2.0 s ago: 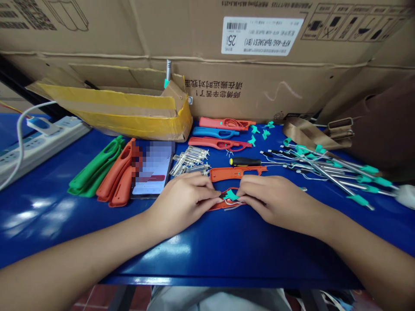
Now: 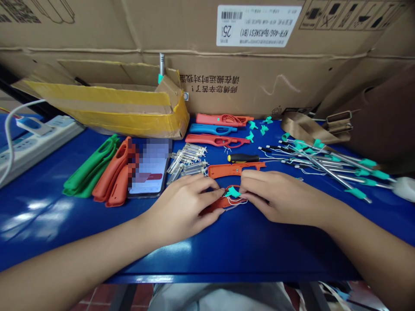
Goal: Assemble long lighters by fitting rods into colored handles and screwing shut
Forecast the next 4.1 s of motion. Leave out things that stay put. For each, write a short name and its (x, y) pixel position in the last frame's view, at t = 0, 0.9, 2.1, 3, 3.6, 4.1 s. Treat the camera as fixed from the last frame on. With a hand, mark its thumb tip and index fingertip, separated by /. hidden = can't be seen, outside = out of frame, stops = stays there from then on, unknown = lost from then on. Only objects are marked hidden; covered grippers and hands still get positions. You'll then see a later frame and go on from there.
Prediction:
orange lighter handle with teal trigger: (223, 201) (224, 202) (231, 194) stops
left hand: (222, 208)/(225, 199) (219, 206)/(224, 194) (220, 210)/(235, 194) (218, 209)/(233, 201) stops
right hand: (244, 194)/(247, 200) (244, 199)/(245, 207) (242, 210)/(243, 214) (244, 204)/(263, 203) (243, 195)/(241, 199) (245, 196)/(242, 202)

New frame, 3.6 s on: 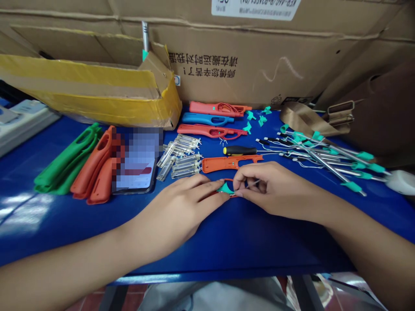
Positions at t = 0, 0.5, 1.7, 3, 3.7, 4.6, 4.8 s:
orange lighter handle with teal trigger: (226, 189) (226, 190) (224, 189) (219, 192) (216, 194) (219, 197) (219, 197)
metal lighter rod with teal collar: hidden hidden (301, 184) (291, 181) stops
left hand: (213, 205)/(231, 196) (214, 204)/(229, 197) (210, 202)/(224, 199) (213, 201)/(221, 200) (217, 195)/(209, 196) (216, 196)/(223, 195) (215, 196)/(224, 194)
right hand: (238, 190)/(236, 194) (241, 191)/(238, 198) (232, 193)/(238, 200) (232, 194)/(230, 199) (232, 196)/(228, 202) (231, 192)/(226, 202) (231, 191)/(225, 201)

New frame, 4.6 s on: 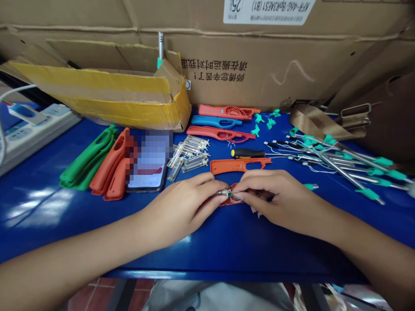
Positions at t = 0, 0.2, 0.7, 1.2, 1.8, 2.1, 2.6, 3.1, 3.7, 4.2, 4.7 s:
orange lighter handle with teal trigger: (227, 199) (227, 199) (227, 199) (226, 202) (225, 207) (224, 208) (224, 208) (225, 208) (226, 207) (227, 206) (225, 203)
metal lighter rod with teal collar: (302, 187) (302, 187) (302, 187) (300, 186) (293, 180) (292, 180) (292, 179) (292, 179) (291, 179) (292, 180) (294, 178)

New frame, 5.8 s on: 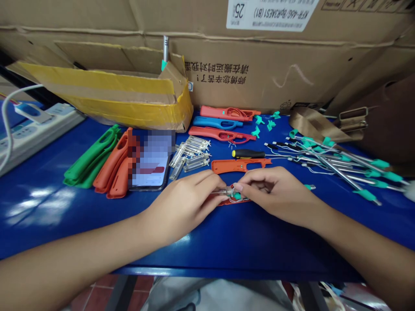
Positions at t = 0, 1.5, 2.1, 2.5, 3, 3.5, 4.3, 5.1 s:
orange lighter handle with teal trigger: (228, 200) (226, 195) (227, 194) (227, 193) (223, 193) (224, 191) (231, 188) (230, 187)
metal lighter rod with teal collar: (305, 187) (305, 188) (314, 190) (317, 193) (305, 193) (295, 188) (270, 190) hidden
left hand: (223, 198)/(225, 195) (218, 197)/(216, 197) (220, 196)/(223, 194) (218, 197)/(221, 193) (216, 194)/(217, 196) (217, 193)/(217, 193) (221, 196)/(232, 193) (216, 199)/(237, 193)
right hand: (235, 186)/(235, 197) (237, 199)/(232, 190) (239, 197)/(233, 187) (238, 200)/(232, 186) (238, 218)/(222, 191) (235, 227)/(223, 190) (251, 193)/(254, 198) (252, 190)/(250, 198)

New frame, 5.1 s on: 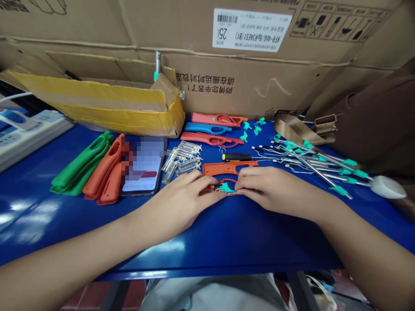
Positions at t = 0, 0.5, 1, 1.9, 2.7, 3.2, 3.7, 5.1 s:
orange handle cover half: (226, 168) (226, 168) (225, 169) (220, 188) (219, 190) (220, 190) (219, 189) (217, 181)
metal lighter rod with teal collar: hidden hidden (256, 195) (261, 193) (262, 194) (262, 195) (259, 194) (297, 178)
left hand: (208, 201)/(227, 193) (208, 200)/(227, 193) (216, 200)/(226, 192) (210, 198)/(209, 183) (204, 199)/(209, 187) (205, 199)/(209, 188) (204, 199)/(207, 189) (211, 172)/(221, 178)
right hand: (240, 191)/(239, 198) (239, 192)/(243, 199) (243, 175)/(241, 174) (239, 195)/(228, 182) (238, 197)/(227, 184) (240, 197)/(228, 185) (237, 198)/(227, 186) (235, 194)/(225, 176)

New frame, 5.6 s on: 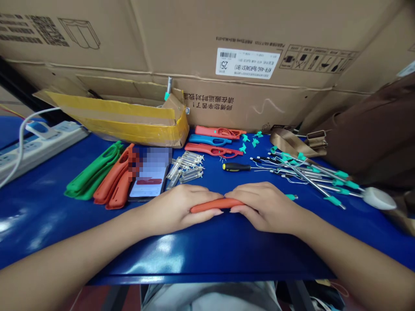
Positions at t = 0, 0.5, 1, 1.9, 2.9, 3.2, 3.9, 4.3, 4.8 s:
orange lighter handle with teal trigger: (217, 204) (216, 199) (199, 175) (210, 192) (211, 202) (218, 201) (224, 207) stops
orange handle cover half: (217, 201) (216, 197) (199, 173) hidden hidden hidden hidden hidden hidden
metal lighter rod with teal collar: (289, 197) (267, 185) (249, 175) (243, 191) (249, 194) (250, 193) (267, 206) stops
black and yellow screwdriver: (241, 168) (241, 168) (241, 168) (241, 168) (241, 167) (243, 172) (257, 169) (252, 168) (252, 164)
left hand: (217, 215)/(228, 205) (212, 209)/(224, 200) (199, 183)/(192, 185) (219, 198)/(203, 209) (210, 196)/(215, 213) (219, 208)/(236, 195) (207, 214)/(214, 204) (209, 214)/(215, 204) (213, 215)/(215, 201)
right hand: (231, 209)/(222, 204) (239, 206)/(238, 208) (260, 179)/(253, 167) (242, 195)/(238, 191) (241, 173)/(237, 163) (241, 175)/(238, 170) (248, 170)/(248, 169) (244, 168)/(243, 166) (245, 165)/(244, 163)

